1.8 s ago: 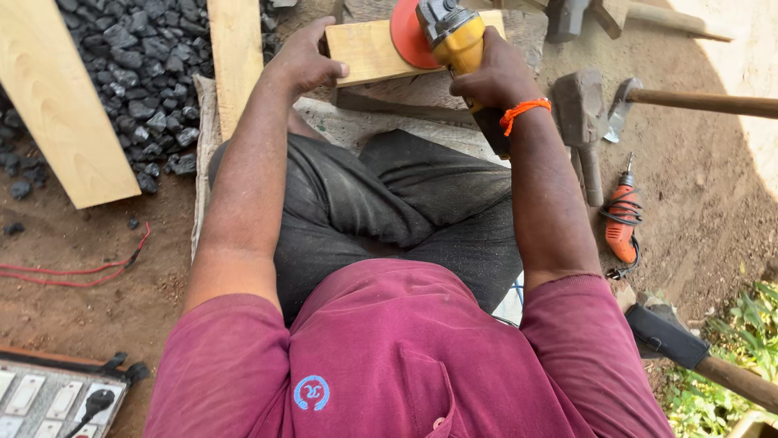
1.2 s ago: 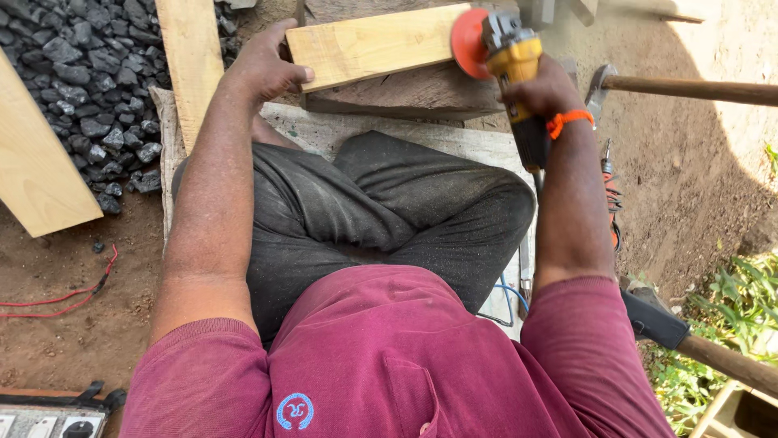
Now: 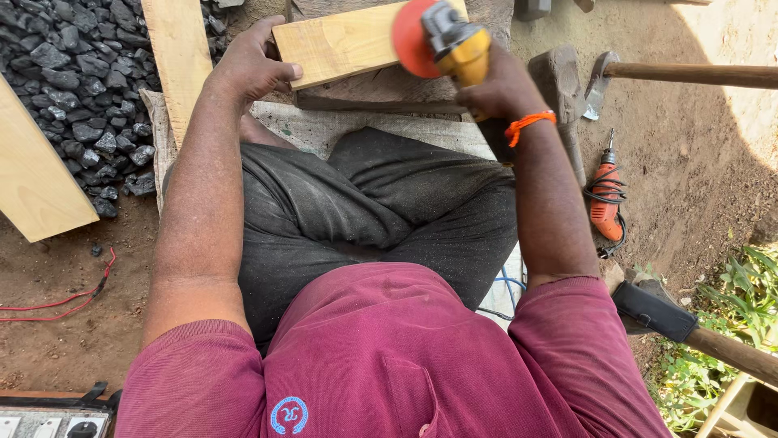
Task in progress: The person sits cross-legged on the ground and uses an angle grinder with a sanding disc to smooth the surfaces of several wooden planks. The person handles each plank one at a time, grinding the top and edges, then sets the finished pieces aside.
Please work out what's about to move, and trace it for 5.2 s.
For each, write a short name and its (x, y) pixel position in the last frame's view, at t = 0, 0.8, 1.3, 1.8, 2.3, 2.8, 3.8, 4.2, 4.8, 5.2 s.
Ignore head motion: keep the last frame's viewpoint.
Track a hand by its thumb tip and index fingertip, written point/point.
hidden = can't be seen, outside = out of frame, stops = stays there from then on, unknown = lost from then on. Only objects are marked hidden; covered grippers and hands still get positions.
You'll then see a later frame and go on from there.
yellow angle grinder with sanding disc: (468, 63) (550, 76) (549, 163) (540, 159) (536, 159) (538, 124) (463, 59) (456, 44) (464, 44) (442, 43)
short pale yellow plank: (371, 40) (374, 43) (381, 58) outside (336, 36) (349, 17) (349, 35) (353, 36) (352, 43) (339, 41)
left hand: (300, 73)/(278, 16) (301, 71)/(282, 20) (391, 89)/(391, 8) outside (271, 4)/outside (278, 38)/(259, 14) (293, 63)/(251, 27) (296, 63)/(256, 28) (293, 68)/(255, 34) (287, 65)/(254, 34)
right hand: (464, 100)/(481, 58) (530, 99)/(552, 69) (541, 172)/(530, 152) (531, 172)/(518, 152) (525, 173)/(514, 151) (520, 136)/(523, 106) (458, 93)/(475, 53) (448, 84)/(461, 49) (447, 76)/(463, 43) (432, 80)/(450, 42)

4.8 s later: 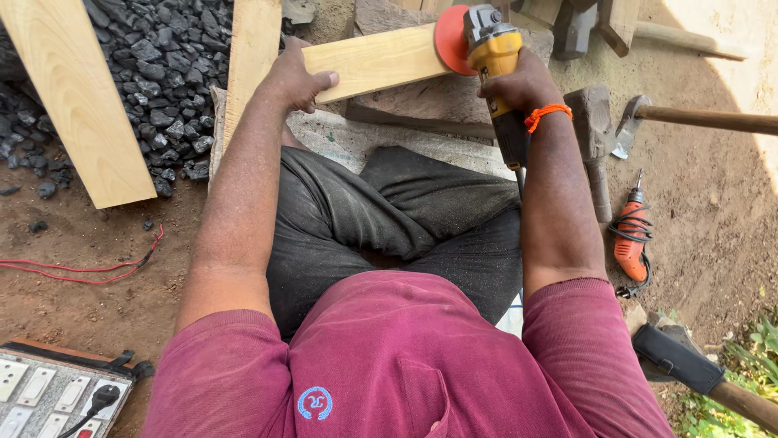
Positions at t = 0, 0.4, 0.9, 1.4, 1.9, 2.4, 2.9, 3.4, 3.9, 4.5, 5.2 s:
yellow angle grinder with sanding disc: (497, 66) (476, 63) (518, 91) (531, 98) (533, 89) (498, 86) (530, 70) (515, 61) (528, 87) (471, 61) (424, 63)
short pale yellow plank: (391, 58) (380, 56) (391, 58) (388, 57) (387, 59) (387, 59) (388, 60) (388, 56) (387, 59) (403, 47) (407, 48)
right hand: (478, 94)/(496, 64) (464, 97)/(484, 63) (503, 123)/(518, 94) (519, 122)/(536, 90) (516, 117)/(534, 85) (491, 119)/(504, 73) (515, 105)/(530, 69) (501, 98)/(515, 63) (510, 113)/(521, 80) (455, 103)/(472, 51) (418, 106)/(429, 53)

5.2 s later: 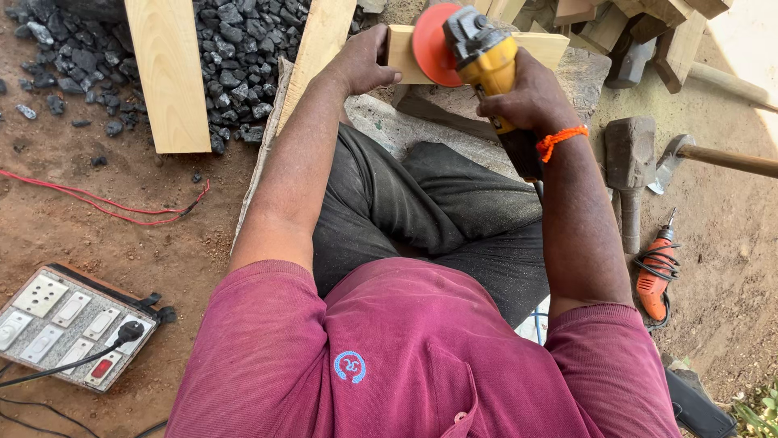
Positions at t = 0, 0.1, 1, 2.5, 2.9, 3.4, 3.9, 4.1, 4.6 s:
yellow angle grinder with sanding disc: (496, 73) (504, 79) (602, 109) (533, 121) (571, 123) (621, 126) (621, 201) (610, 207) (619, 205)
short pale yellow plank: (477, 57) (475, 58) (473, 67) (471, 58) (460, 60) (466, 64) (455, 68) (458, 69) outside
left hand: (400, 78)/(391, 44) (400, 79)/(391, 43) (396, 85)/(390, 52) (388, 35)/(391, 45) (385, 36)/(385, 45) (384, 35)/(384, 46) (459, 108)/(469, 44) (460, 94)/(475, 30) (212, 10)/outside
right hand: (483, 112)/(502, 64) (493, 116)/(511, 70) (582, 130)/(597, 106) (515, 151)/(538, 102) (551, 149)/(574, 112) (597, 144)/(609, 121) (619, 208)/(611, 185) (618, 214)/(606, 192) (619, 213)/(610, 186)

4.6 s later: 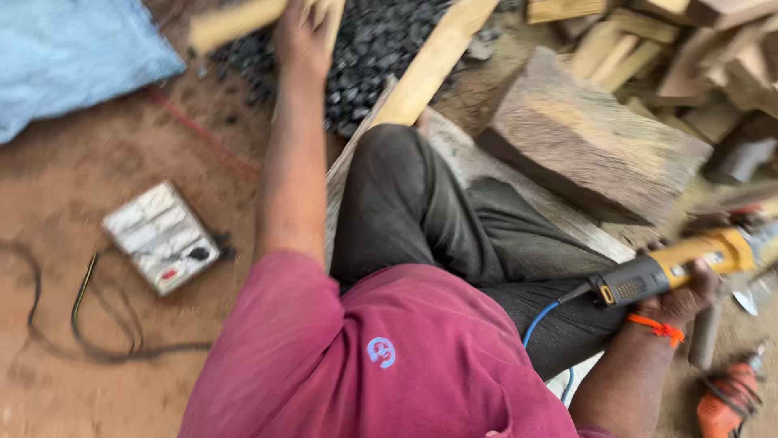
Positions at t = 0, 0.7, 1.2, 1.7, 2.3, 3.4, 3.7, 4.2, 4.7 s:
yellow angle grinder with sanding disc: (695, 257) (686, 252) (688, 263) (688, 254) (688, 258) (668, 262) (665, 253) (679, 248) (666, 252)
short pale yellow plank: (261, 12) (316, 73) (296, 76) stops
reddish-brown plank: hidden hidden hidden hidden (642, 20) (535, 111) (537, 131) (533, 117) (533, 133)
left hand: (332, 43)/(290, 3) (333, 81)/(306, 68) (464, 61)/(451, 25) unknown
right hand: (694, 264)/(687, 237) (682, 255)/(669, 235) (692, 268)/(685, 239) (691, 261)/(677, 233) (686, 260)/(673, 239) (669, 264)/(652, 247) (665, 257)/(650, 239) (685, 248)/(672, 227) (664, 254)/(645, 238)

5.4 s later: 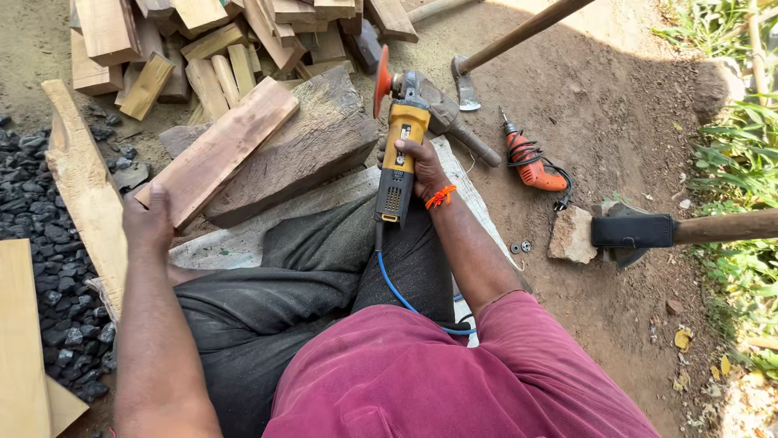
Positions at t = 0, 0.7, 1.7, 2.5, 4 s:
yellow angle grinder with sanding disc: (405, 137) (351, 104) (317, 116) (333, 109) (240, 170)
reddish-brown plank: (219, 153) (220, 148) (212, 153) (220, 145) (179, 170)
left hand: (160, 185)/(149, 190) (140, 194)/(117, 202) (146, 189)/(136, 192) (142, 184)/(149, 188) (246, 176)/(257, 158)
right hand: (399, 142)/(392, 134) (348, 132)/(352, 98) (317, 147)/(315, 115) (332, 135)/(321, 106) (262, 197)/(246, 154)

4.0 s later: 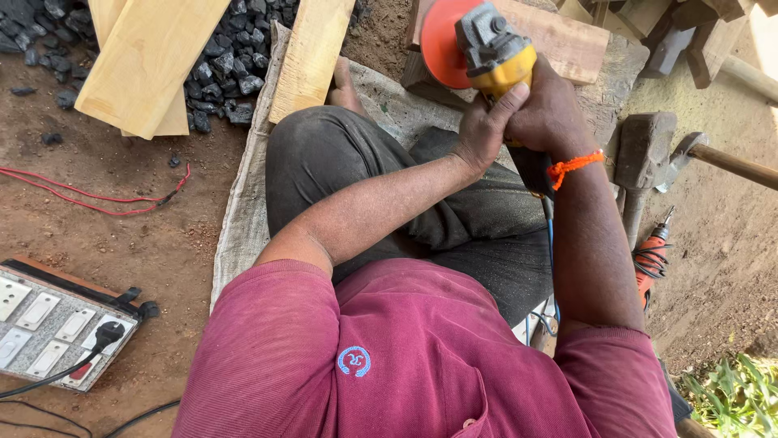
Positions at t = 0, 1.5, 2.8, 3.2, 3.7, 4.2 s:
yellow angle grinder with sanding disc: (506, 77) (503, 69) (616, 112) (608, 104) (620, 85) (612, 79)
left hand: (520, 92)/(521, 79) (519, 88)/(523, 77) (438, 22)/outside (432, 21)/outside (433, 30)/outside (435, 28)/outside
right hand: (496, 117)/(521, 67) (494, 115)/(519, 62) (594, 134)/(619, 108) (588, 128)/(616, 99) (596, 113)/(618, 85) (585, 106)/(612, 77)

